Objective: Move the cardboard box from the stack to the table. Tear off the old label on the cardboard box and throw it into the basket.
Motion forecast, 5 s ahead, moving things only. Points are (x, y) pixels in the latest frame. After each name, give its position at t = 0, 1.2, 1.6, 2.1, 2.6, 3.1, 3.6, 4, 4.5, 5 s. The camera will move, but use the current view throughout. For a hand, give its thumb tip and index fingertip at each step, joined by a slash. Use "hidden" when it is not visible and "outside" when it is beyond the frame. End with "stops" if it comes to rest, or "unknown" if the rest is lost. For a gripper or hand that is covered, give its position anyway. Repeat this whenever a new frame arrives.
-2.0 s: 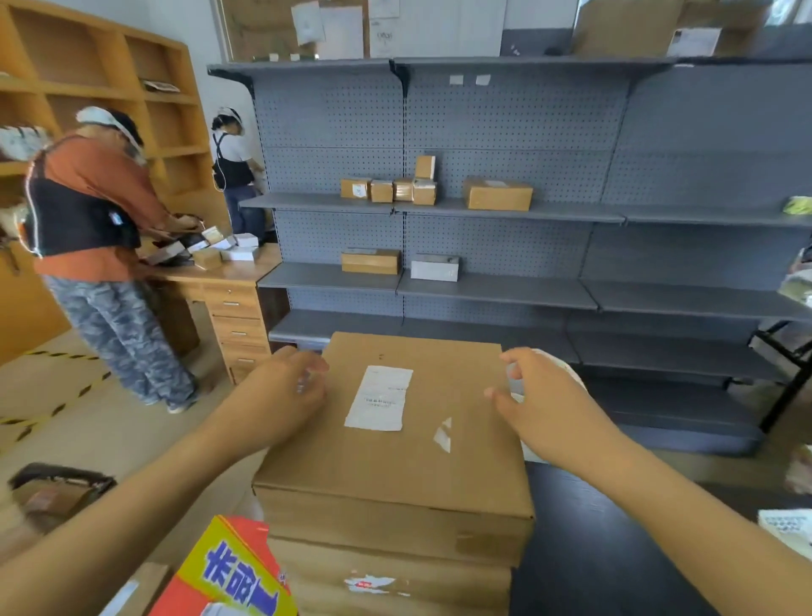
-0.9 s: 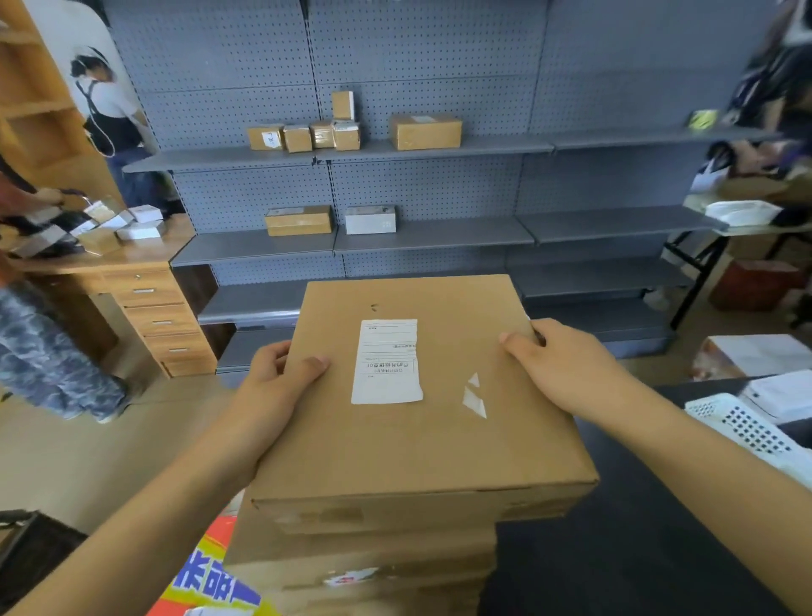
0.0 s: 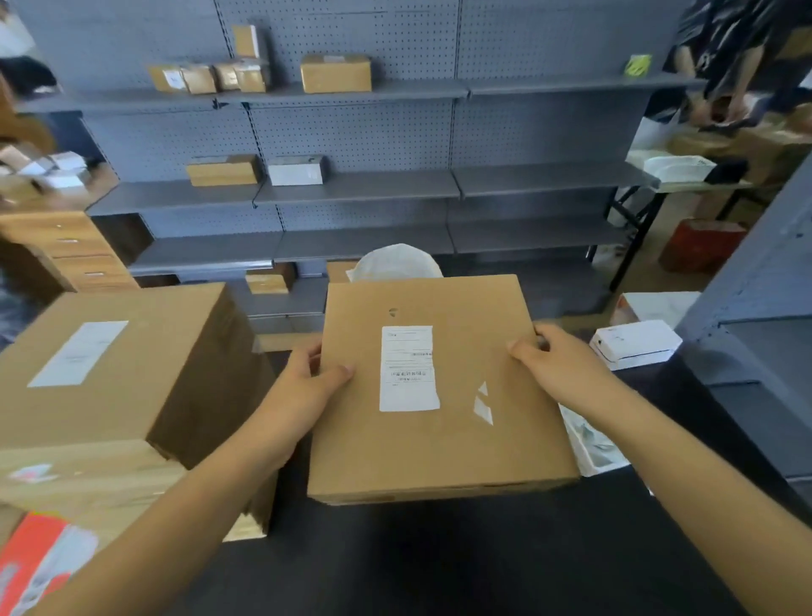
flat brown cardboard box: (435, 384) (454, 471) (456, 473) (455, 472) (454, 473) (455, 468) (455, 468) (462, 467) stops
narrow white old label: (409, 368) (409, 368) (409, 368) (442, 432) (438, 433) (438, 440) (436, 441) (445, 446) (443, 445) (511, 373)
left hand: (352, 359)/(330, 339) (394, 461)/(385, 444) (397, 464)/(377, 450) (404, 463)/(382, 453) (402, 463)/(382, 449) (401, 463)/(390, 434) (407, 469)/(396, 438) (413, 465)/(401, 434) (426, 472)/(402, 440) (425, 471)/(400, 453)
right hand: (510, 336)/(515, 327) (513, 448)/(514, 437) (485, 473)/(471, 453) (478, 507)/(468, 497) (454, 468)/(450, 470) (440, 469)/(442, 471) (447, 439)/(448, 443) (476, 355)/(473, 365) (450, 444)/(452, 445) (519, 374)/(522, 365)

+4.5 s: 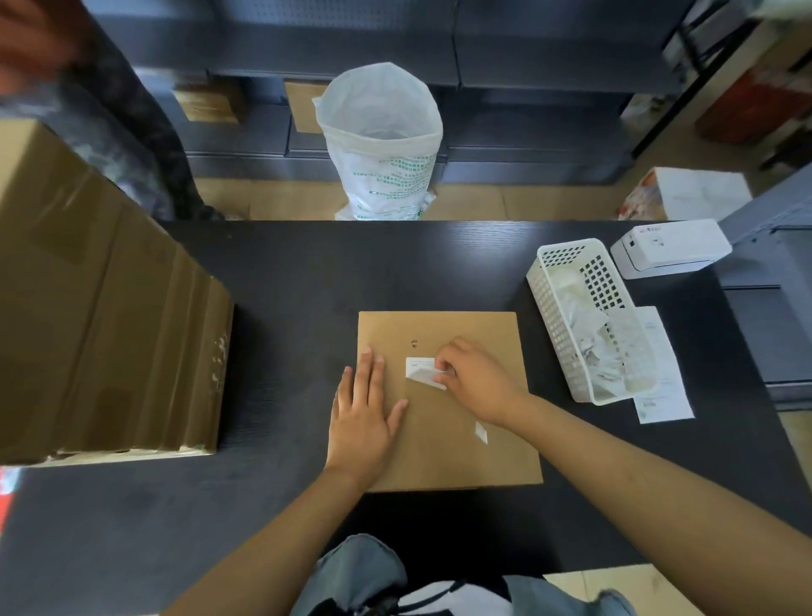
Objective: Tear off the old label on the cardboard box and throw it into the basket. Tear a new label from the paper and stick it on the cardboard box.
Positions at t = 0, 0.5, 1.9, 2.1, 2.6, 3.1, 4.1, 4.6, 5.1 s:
narrow white old label: (425, 371) (527, 290) hidden hidden hidden hidden hidden hidden hidden
square white new shipping label: (662, 396) (662, 396) (662, 396) (662, 396) (662, 396) (664, 405) (695, 389) (691, 395) (703, 396)
white label paper sheet: (656, 356) (656, 356) (656, 356) (656, 356) (656, 356) (659, 338) (692, 330) (688, 331) (701, 327)
white perforated plastic basket: (591, 320) (591, 320) (616, 325) (615, 321) (608, 308) stops
left hand: (402, 401)/(374, 359) (401, 402)/(372, 374) (623, 374)/(621, 346) (658, 382)/(654, 355) (693, 400)/(692, 372) (677, 383)/(659, 351) (705, 368)/(699, 353) (705, 366)/(694, 360) (718, 367)/(705, 351)
right hand: (434, 371)/(437, 372) (537, 293)/(544, 282) (735, 379)/(723, 381) (737, 392)/(727, 391) (695, 386)/(687, 370) (671, 380)/(665, 375) (698, 355)/(695, 353) (693, 364)/(687, 365) (699, 355)/(692, 357)

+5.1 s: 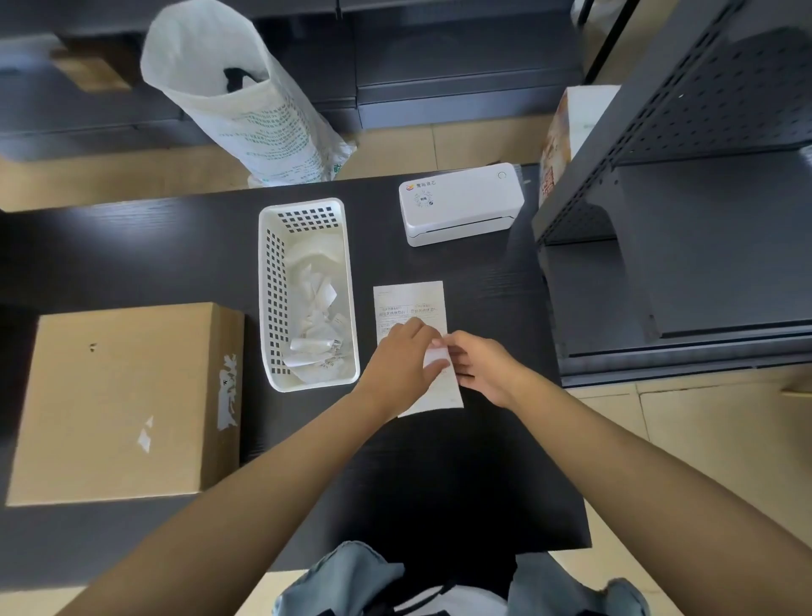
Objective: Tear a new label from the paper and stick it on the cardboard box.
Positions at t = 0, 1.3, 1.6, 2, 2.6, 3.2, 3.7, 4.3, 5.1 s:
square white new shipping label: (438, 389) (432, 389) (428, 392) (443, 376) (441, 388) (360, 448) (312, 455) (206, 457) (114, 400)
white label paper sheet: (411, 312) (410, 319) (407, 321) (414, 323) (445, 317) (414, 337) stops
left hand: (445, 357)/(441, 337) (422, 365)/(430, 356) (414, 373)/(421, 367) (422, 377)/(426, 376) (404, 432)/(406, 431) (357, 405)/(354, 399) (325, 415)/(322, 408) (127, 457)/(110, 429) (55, 393)/(36, 386)
right hand: (437, 341)/(431, 344) (440, 346)/(433, 347) (434, 348)/(429, 348) (445, 341)/(440, 344) (458, 340)/(458, 350) (453, 325)/(454, 330) (336, 426)/(338, 424) (233, 439)/(230, 440) (132, 386)/(141, 367)

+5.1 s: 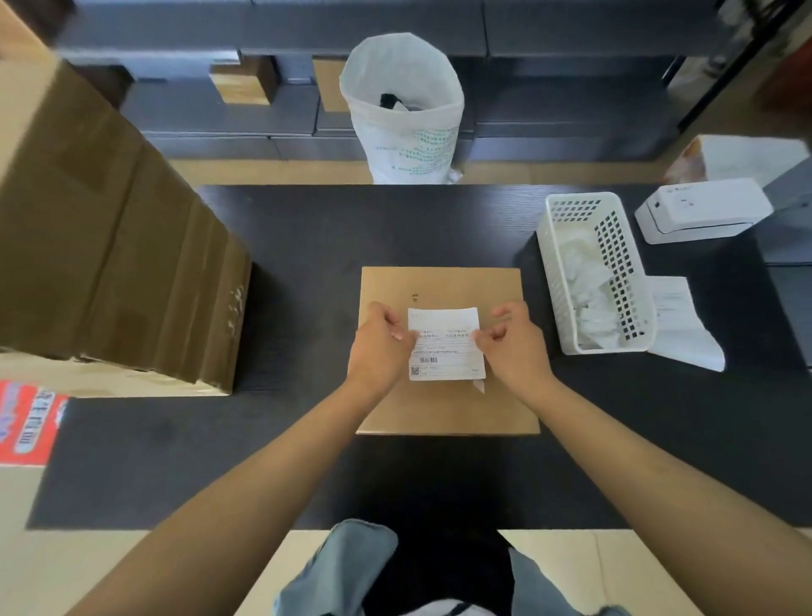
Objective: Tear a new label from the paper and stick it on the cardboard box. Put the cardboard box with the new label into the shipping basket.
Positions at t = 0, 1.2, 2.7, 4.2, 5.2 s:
flat brown cardboard box: (444, 348) (444, 348) (441, 345) outside outside
square white new shipping label: (445, 344) (439, 340) (678, 471) stops
left hand: (410, 330)/(398, 321) (434, 351)/(430, 310) (377, 332)/(353, 323) outside outside
right hand: (476, 330)/(491, 313) (449, 345)/(455, 305) (502, 327)/(525, 313) outside outside

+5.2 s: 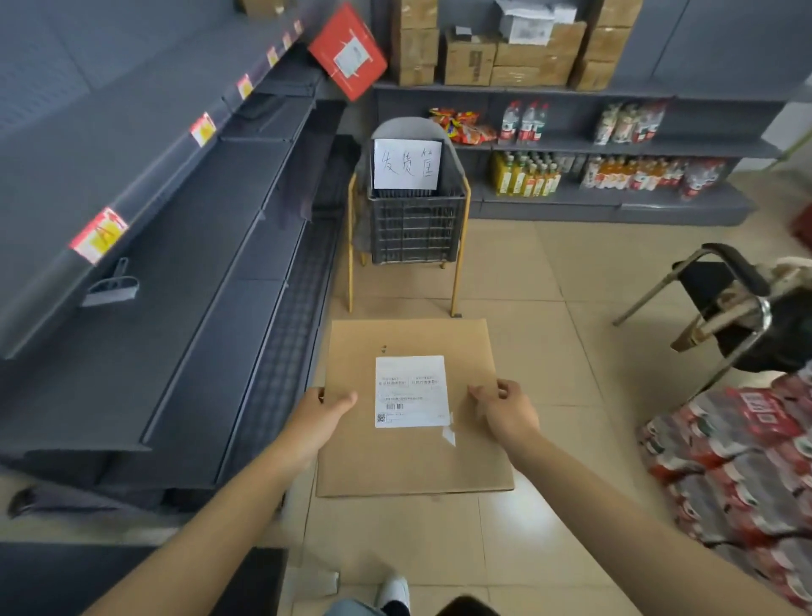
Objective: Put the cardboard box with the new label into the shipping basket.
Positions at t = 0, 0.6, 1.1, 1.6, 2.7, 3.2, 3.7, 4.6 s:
flat brown cardboard box: (412, 404) (439, 263) (425, 199) (421, 157) (410, 179) (408, 194) stops
left hand: (358, 390)/(355, 392) (401, 251)/(400, 255) (393, 188)/(386, 200) (391, 149)/(386, 157) (391, 174)/(383, 177) (385, 190)/(380, 195) (387, 193)/(383, 197) (394, 185)/(385, 188)
right hand: (476, 382)/(489, 380) (482, 255)/(488, 256) (461, 191)/(467, 196) (450, 152)/(455, 159) (433, 173)/(437, 179) (430, 186)/(433, 192) (426, 188)/(429, 193) (421, 191)/(433, 194)

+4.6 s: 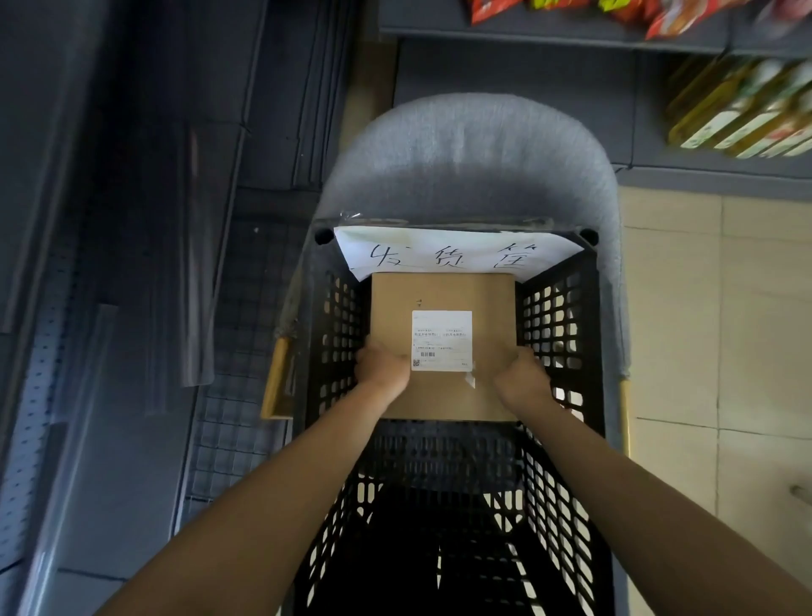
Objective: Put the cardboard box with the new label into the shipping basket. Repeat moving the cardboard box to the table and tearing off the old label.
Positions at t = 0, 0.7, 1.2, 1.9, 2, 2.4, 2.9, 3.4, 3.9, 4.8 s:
flat brown cardboard box: (444, 345) (446, 390) (446, 390) hidden hidden hidden hidden hidden hidden hidden
left hand: (402, 358)/(381, 336) (332, 340)/(329, 253) unknown
right hand: (483, 372)/(518, 354) (628, 384)/(595, 297) unknown

